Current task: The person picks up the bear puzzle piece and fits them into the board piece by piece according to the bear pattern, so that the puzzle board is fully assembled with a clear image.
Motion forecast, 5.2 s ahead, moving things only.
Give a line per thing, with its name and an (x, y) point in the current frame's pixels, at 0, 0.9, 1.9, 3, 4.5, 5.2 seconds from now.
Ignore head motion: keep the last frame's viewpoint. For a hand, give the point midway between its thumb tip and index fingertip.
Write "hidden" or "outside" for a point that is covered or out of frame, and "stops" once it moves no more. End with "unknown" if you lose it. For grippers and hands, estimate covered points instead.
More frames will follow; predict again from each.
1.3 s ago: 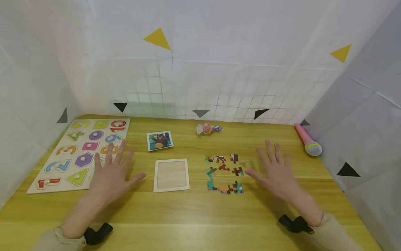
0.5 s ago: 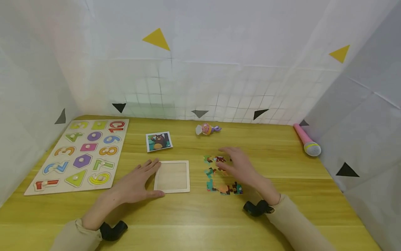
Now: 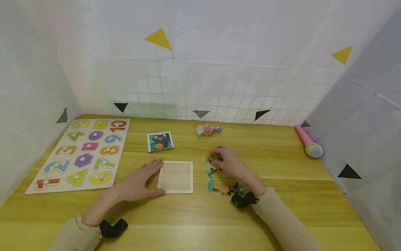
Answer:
light green corner puzzle piece: (209, 160) (207, 162) (196, 163) (167, 168) stops
right hand: (214, 159) (214, 160) (203, 163) (174, 167) stops

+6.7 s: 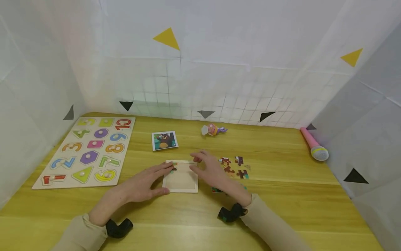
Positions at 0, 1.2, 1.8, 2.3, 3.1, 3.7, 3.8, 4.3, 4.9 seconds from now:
bear face puzzle piece: (224, 161) (224, 161) (225, 160) (225, 160) (225, 159) (228, 156) (228, 156) (225, 158) (205, 160)
right hand: (193, 161) (233, 159) (233, 160) (232, 161) (232, 160) (234, 156) (233, 156) (231, 158) (211, 161)

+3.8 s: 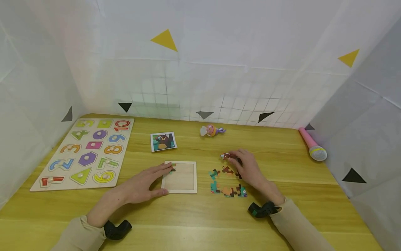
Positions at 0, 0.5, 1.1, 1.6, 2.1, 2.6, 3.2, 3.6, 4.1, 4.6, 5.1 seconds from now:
bear face puzzle piece: (226, 156) (223, 158) (204, 161) (186, 163) (180, 164) (178, 167) (179, 167) (179, 167) (180, 168) stops
right hand: (232, 157) (229, 159) (210, 162) (193, 164) (186, 165) (186, 167) (185, 169) (185, 168) (188, 167) stops

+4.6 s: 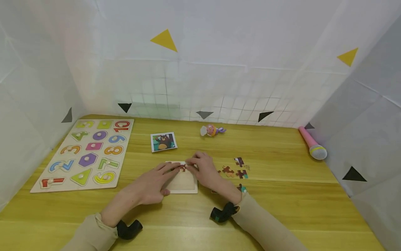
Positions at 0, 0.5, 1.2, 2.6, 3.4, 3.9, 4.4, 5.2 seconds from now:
right hand: (190, 166) (190, 166) (190, 165) (246, 159) (245, 161) (247, 162) (248, 160) (248, 159)

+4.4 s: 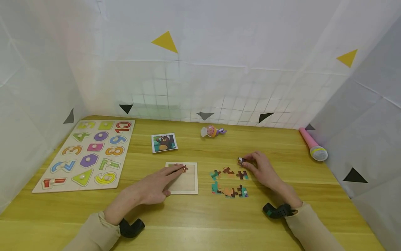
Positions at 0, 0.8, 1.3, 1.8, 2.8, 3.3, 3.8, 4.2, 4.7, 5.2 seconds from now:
purple corner puzzle piece: (241, 161) (242, 159) (235, 160) (214, 162) (190, 166) stops
right hand: (248, 161) (248, 160) (241, 160) (221, 163) (196, 164) (195, 167) (195, 168) stops

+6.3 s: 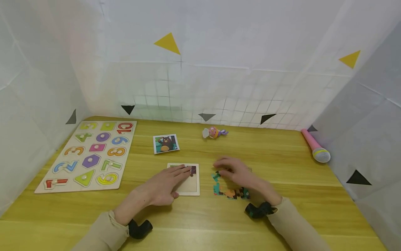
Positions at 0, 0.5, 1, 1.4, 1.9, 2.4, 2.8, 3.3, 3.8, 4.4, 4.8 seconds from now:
teal edge puzzle piece: (217, 176) (217, 176) (217, 177) (217, 177) (217, 177) (216, 176) (212, 174) (199, 174) (185, 175) (174, 178) (174, 178)
left hand: (188, 182) (190, 182) (190, 182) (190, 181) (184, 181) (177, 181) stops
right hand: (220, 170) (222, 175) (223, 176) (223, 176) (223, 176) (223, 175) (219, 173) (206, 175) (191, 175) (181, 179) (180, 179)

